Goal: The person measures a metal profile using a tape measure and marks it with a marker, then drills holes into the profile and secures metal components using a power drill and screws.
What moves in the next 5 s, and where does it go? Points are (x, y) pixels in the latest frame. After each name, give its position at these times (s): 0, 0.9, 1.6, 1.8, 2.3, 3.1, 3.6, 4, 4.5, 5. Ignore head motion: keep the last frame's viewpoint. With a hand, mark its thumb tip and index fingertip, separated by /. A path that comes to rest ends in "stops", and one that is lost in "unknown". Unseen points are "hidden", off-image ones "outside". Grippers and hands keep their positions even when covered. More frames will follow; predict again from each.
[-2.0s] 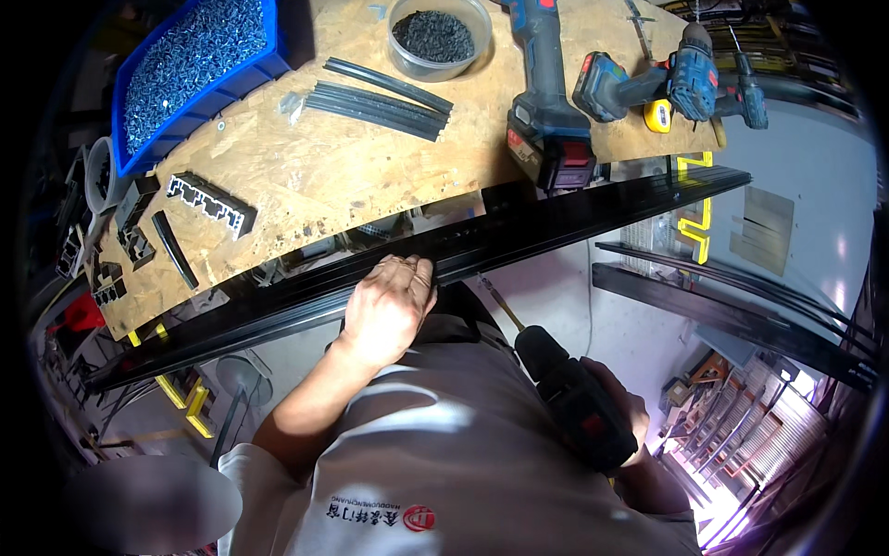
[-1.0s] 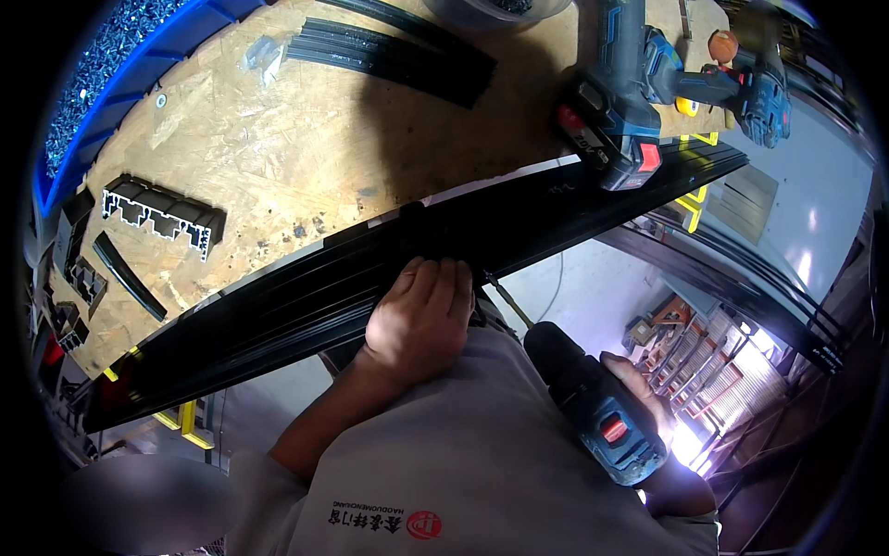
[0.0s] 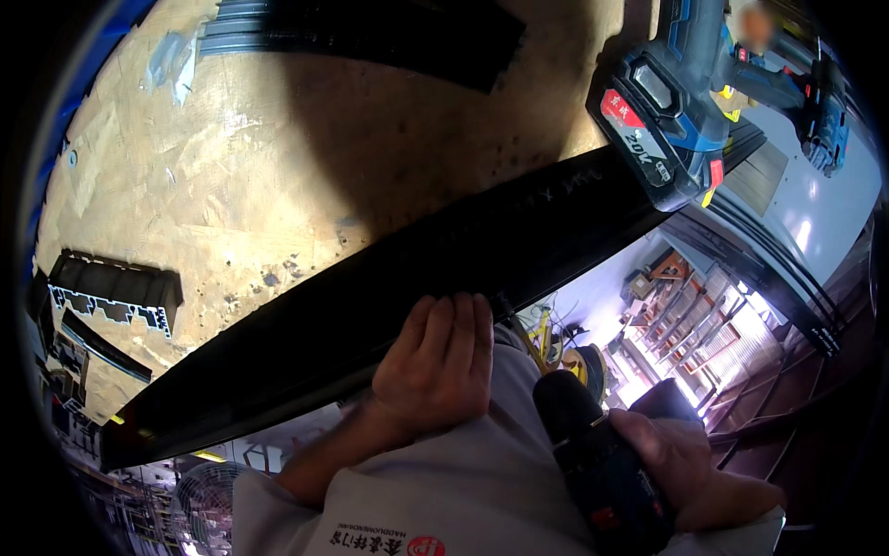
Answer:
blue cordless drill with yellow bit: (600, 466) (605, 450) (625, 482) (593, 441) (579, 459) (575, 468) (574, 483) (526, 472) (462, 506) outside
long black metal profile: (410, 285) (392, 267) (286, 279) stops
small silver screw: hidden hidden hidden hidden hidden hidden hidden (414, 480) (335, 484) (220, 498)
right hand: (592, 471)/(607, 412) (609, 463)/(627, 388) (595, 474)/(598, 495) (566, 459)/(608, 420) (557, 473)/(597, 442) (560, 483)/(598, 451) (561, 492)/(598, 468) (520, 476)/(529, 464) (464, 507)/(463, 503) outside/(350, 553)

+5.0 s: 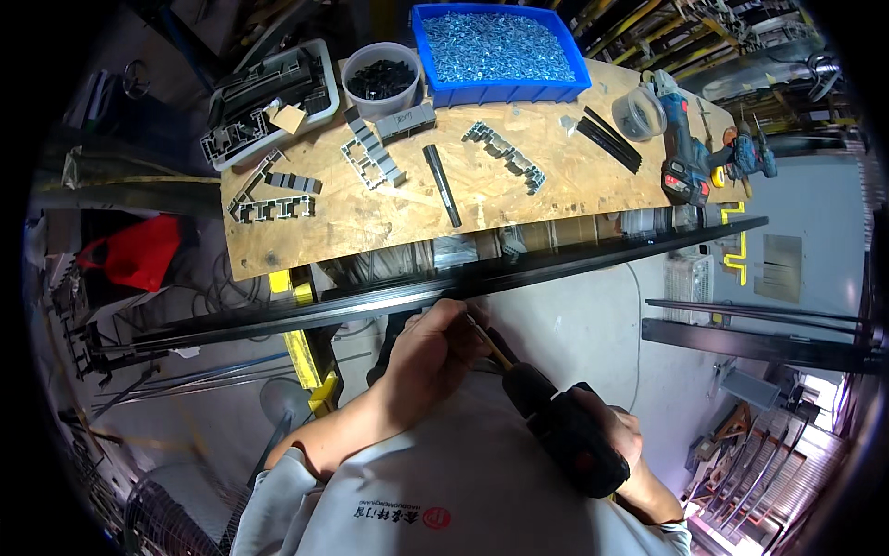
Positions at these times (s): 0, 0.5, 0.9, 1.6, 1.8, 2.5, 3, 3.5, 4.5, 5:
blue cordless drill with yellow bit: (567, 431) (543, 430) (557, 420) (502, 401) (491, 386) (445, 366) (437, 371) (433, 359) (674, 156) (642, 149)
long black metal profile: (507, 277) (507, 277) (485, 282) (460, 305) (457, 309) (442, 323) (438, 325) (437, 325) (474, 284) (498, 266)
small silver screw: (464, 310) (452, 304) (474, 302) (431, 299) (427, 298) (416, 290) (421, 294) (420, 291) hidden hidden
left hand: (456, 303)/(473, 316) (439, 298)/(458, 312) (413, 316)/(407, 290) (409, 325)/(408, 297) (413, 325)/(409, 297) (411, 325)/(406, 302) (411, 328)/(408, 305) (411, 332)/(408, 309) (361, 344)/(343, 298) (279, 307)/(276, 305)
right hand: (562, 444)/(575, 393) (545, 441)/(552, 394) (545, 443)/(568, 382) (501, 430)/(512, 350) (487, 420)/(498, 336) (452, 387)/(462, 308) (454, 372)/(459, 328) (457, 360)/(451, 315) (628, 169)/(641, 151) (550, 232)/(584, 189)

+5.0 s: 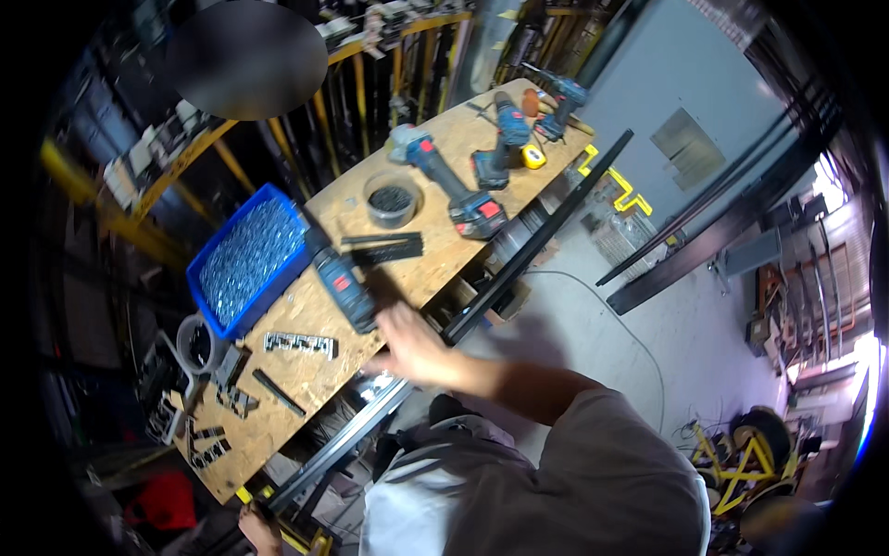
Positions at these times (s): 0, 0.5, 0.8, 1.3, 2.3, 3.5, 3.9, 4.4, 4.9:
blue cordless drill with yellow bit: (343, 289) (343, 289) (343, 289) (343, 289) (343, 289) (415, 406) (391, 475) (336, 553) outside
long black metal profile: (410, 384) (421, 349) (403, 375) (424, 360) (389, 406) (389, 397) (389, 397) (389, 397) (369, 420)
small silver screw: hidden hidden hidden hidden hidden (278, 372) (273, 431) (269, 472) (268, 503)
left hand: (263, 510)/(261, 510) (299, 483)/(291, 480) (373, 420)/(367, 419) (400, 392)/(393, 389) (225, 284)/(227, 286) (262, 374)/(266, 374) (262, 427)/(270, 426) (271, 482)/(275, 483) (305, 503)/(291, 496)
right hand: (373, 370)/(378, 312) (460, 316)/(461, 314) (448, 352)/(431, 337) (475, 326)/(456, 316) (411, 342)/(408, 320) (429, 408)/(403, 370) (420, 467)/(384, 438) (390, 541)/(342, 516) outside/(301, 533)

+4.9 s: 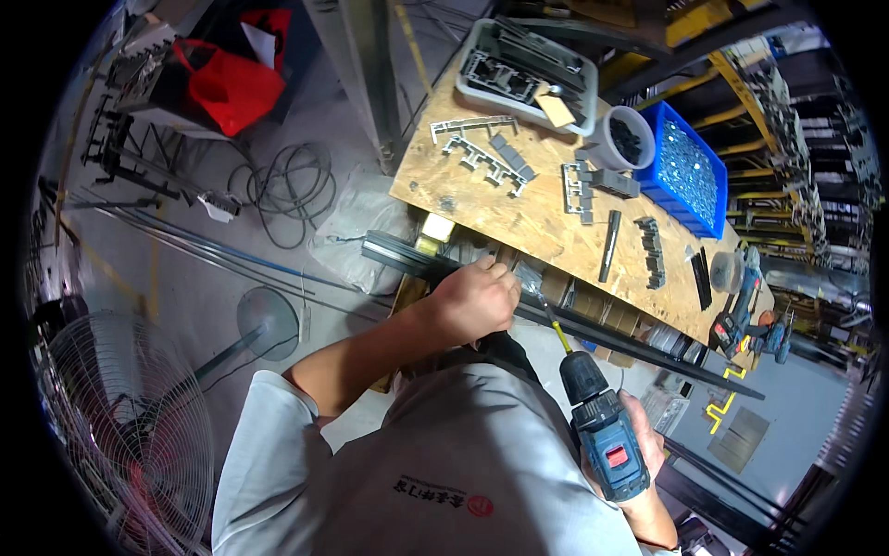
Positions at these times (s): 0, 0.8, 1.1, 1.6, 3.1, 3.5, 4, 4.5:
blue cordless drill with yellow bit: (603, 428) (471, 330) (454, 321) (450, 326) (404, 283) (406, 285) (396, 284) (696, 378)
long black metal profile: (556, 317) (531, 327) (532, 335) (540, 341) (535, 351) (533, 353) (534, 338) (580, 321)
small silver screw: (546, 306) (417, 258) (417, 257) (426, 270) (413, 257) (416, 259) hidden hidden
left hand: (505, 321)/(505, 300) (508, 331)/(503, 320) (509, 333)/(502, 321) (523, 348)/(516, 333) (512, 345)/(517, 326) (515, 346)/(519, 327) (505, 346)/(499, 336) (569, 278)/(571, 260)
right hand: (585, 446)/(622, 394) (493, 380)/(485, 288) (475, 374)/(474, 277) (467, 355)/(473, 285) (424, 305)/(421, 253) (431, 302)/(426, 258) (464, 314)/(423, 252) (654, 402)/(685, 298)

